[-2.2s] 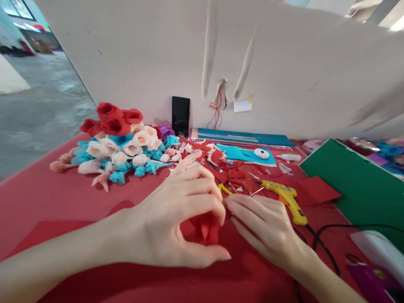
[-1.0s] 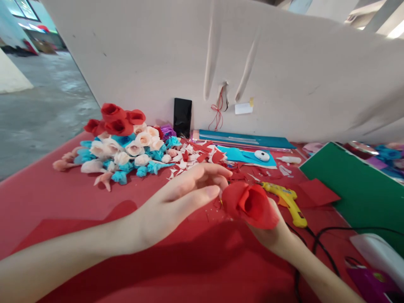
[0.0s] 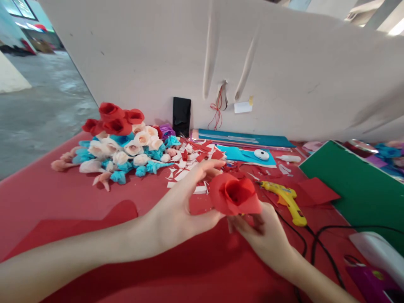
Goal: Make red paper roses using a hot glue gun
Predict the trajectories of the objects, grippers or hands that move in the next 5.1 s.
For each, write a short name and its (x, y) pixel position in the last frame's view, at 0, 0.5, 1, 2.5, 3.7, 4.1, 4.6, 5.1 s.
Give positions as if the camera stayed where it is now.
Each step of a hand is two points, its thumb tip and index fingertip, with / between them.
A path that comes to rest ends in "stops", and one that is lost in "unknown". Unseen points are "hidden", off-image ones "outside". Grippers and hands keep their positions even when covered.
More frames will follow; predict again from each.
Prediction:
red paper rose: (235, 195) (231, 197) (236, 195) (232, 219) (234, 222) (238, 203) (230, 192) (229, 191)
left hand: (224, 208)/(227, 165) (223, 209)/(225, 162) (222, 204)/(227, 163) (224, 228)/(235, 172) (229, 226)/(241, 185) (226, 217)/(233, 166) (213, 197)/(214, 193) (205, 187)/(212, 189)
right hand: (228, 210)/(231, 216) (224, 211)/(230, 219) (232, 210)/(232, 211) (231, 223)/(233, 228) (229, 217)/(219, 200) (230, 212)/(228, 215) (220, 212)/(223, 213) (221, 211)/(224, 212)

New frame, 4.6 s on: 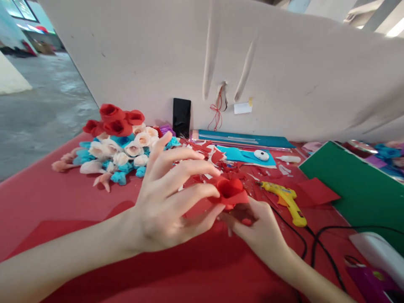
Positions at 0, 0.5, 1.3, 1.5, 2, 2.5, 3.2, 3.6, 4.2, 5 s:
red paper rose: (230, 193) (229, 192) (232, 193) (233, 199) (232, 206) (241, 229) (231, 212) (254, 183) (196, 214) (193, 217)
red paper petal: (122, 209) (122, 209) (122, 209) (122, 209) (122, 209) (122, 209) (122, 209) (122, 209) (122, 209) (95, 223)
left hand: (213, 197)/(214, 194) (205, 188)/(212, 189) (209, 194)/(214, 186) (223, 213)/(225, 181) (223, 212)/(226, 196) (233, 227)/(238, 206) (228, 217)/(233, 204) (206, 188)/(212, 183) (124, 210)/(136, 211) (115, 216)/(124, 218)
right hand: (220, 212)/(223, 214) (221, 211)/(224, 213) (225, 211)/(228, 214) (226, 215)/(231, 222) (227, 216)/(232, 224) (226, 211)/(222, 213) (227, 213)/(231, 221) (234, 195)/(235, 202) (196, 228)/(201, 238) (191, 231)/(197, 241)

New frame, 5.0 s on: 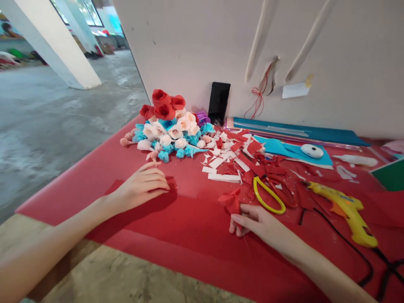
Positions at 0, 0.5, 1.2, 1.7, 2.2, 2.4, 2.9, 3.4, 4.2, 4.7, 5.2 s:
red paper rose: (231, 202) (231, 201) (242, 197) (325, 220) (323, 234) (311, 223) (301, 224) (296, 224) (280, 189) (274, 171) (286, 176)
red paper petal: (168, 185) (162, 186) (175, 174) hidden hidden (348, 190) (324, 191) (324, 194) (319, 164) (334, 185) (362, 199)
left hand: (164, 186)/(170, 190) (161, 187)/(169, 191) (177, 158)/(174, 159) (294, 189)/(301, 162) (306, 198)/(361, 196) (298, 195)/(339, 189) (314, 227)/(333, 201) (299, 245)/(325, 200) (299, 207)/(298, 194) (293, 187)/(300, 177) (298, 201)/(309, 181)
right hand: (230, 214)/(234, 225) (229, 215)/(233, 225) (239, 216)/(235, 217) (295, 215)/(294, 219) (294, 214)/(282, 210) (283, 213)/(271, 201) (282, 212)/(290, 223) (282, 215)/(277, 212) (283, 212)/(291, 206) (296, 202)/(289, 189) (284, 203)/(272, 185)

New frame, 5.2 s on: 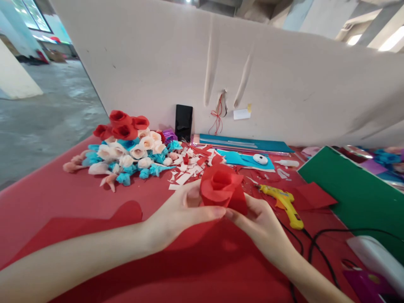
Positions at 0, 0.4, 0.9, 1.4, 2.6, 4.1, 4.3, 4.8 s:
red paper rose: (221, 186) (232, 186) (236, 198) (237, 208) (227, 192) (218, 206) (216, 212) (214, 205)
red paper petal: (238, 199) (214, 179) (218, 176) (221, 178) (215, 177) (244, 213) (243, 217) (239, 210)
left hand: (225, 205)/(232, 188) (222, 198)/(231, 200) (223, 199)/(245, 210) (222, 200)/(238, 206) (224, 212)/(232, 211) (228, 237)/(232, 218) (230, 248)/(237, 228) (230, 233)/(222, 219)
right hand: (223, 208)/(215, 195) (227, 210)/(224, 205) (227, 216)/(223, 215) (230, 225)/(230, 236) (223, 214)/(226, 224) (230, 227)/(231, 237) (228, 232)/(227, 242) (226, 223)/(226, 234)

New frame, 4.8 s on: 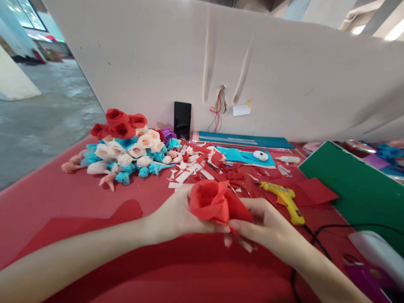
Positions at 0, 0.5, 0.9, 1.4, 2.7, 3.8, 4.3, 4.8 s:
red paper rose: (213, 203) (211, 191) (211, 191) (210, 198) (209, 220) (227, 204) (226, 199) (222, 198)
yellow hot glue gun: (283, 196) (283, 196) (283, 196) (283, 196) (283, 196) (284, 196) (292, 189) (312, 210)
left hand: (229, 231)/(222, 218) (226, 214)/(220, 195) (227, 216)/(225, 178) (208, 186)/(221, 174) (216, 215)/(223, 212) (215, 208)/(221, 209) (215, 201)/(219, 200) (212, 203)/(216, 202)
right hand: (225, 221)/(226, 232) (218, 231)/(224, 225) (223, 214)/(226, 226) (239, 215)/(240, 224) (237, 221)/(230, 221) (291, 197)/(292, 200) (292, 195)/(292, 196) (292, 225)/(311, 222)

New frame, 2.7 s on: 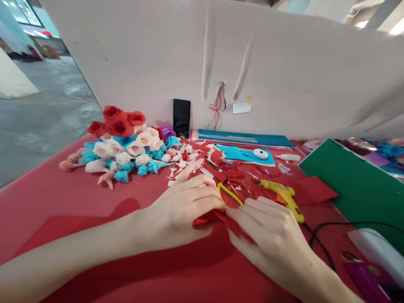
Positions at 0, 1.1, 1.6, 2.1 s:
red paper rose: (208, 219) (226, 203) (225, 197) (221, 196)
yellow hot glue gun: (283, 194) (284, 194) (292, 187) (311, 208)
left hand: (216, 214)/(222, 211) (214, 206)/(220, 208) (214, 200)/(218, 199) (211, 201)/(215, 200)
right hand: (236, 220)/(229, 220) (291, 195)/(292, 198) (292, 193)/(292, 194) (292, 224)/(311, 220)

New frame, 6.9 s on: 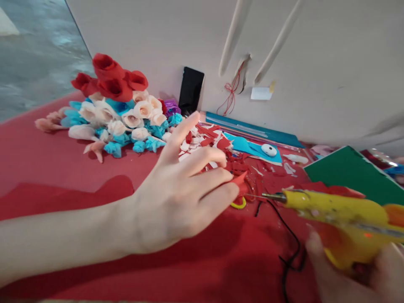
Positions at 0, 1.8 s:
red paper rose: (236, 185) (265, 230)

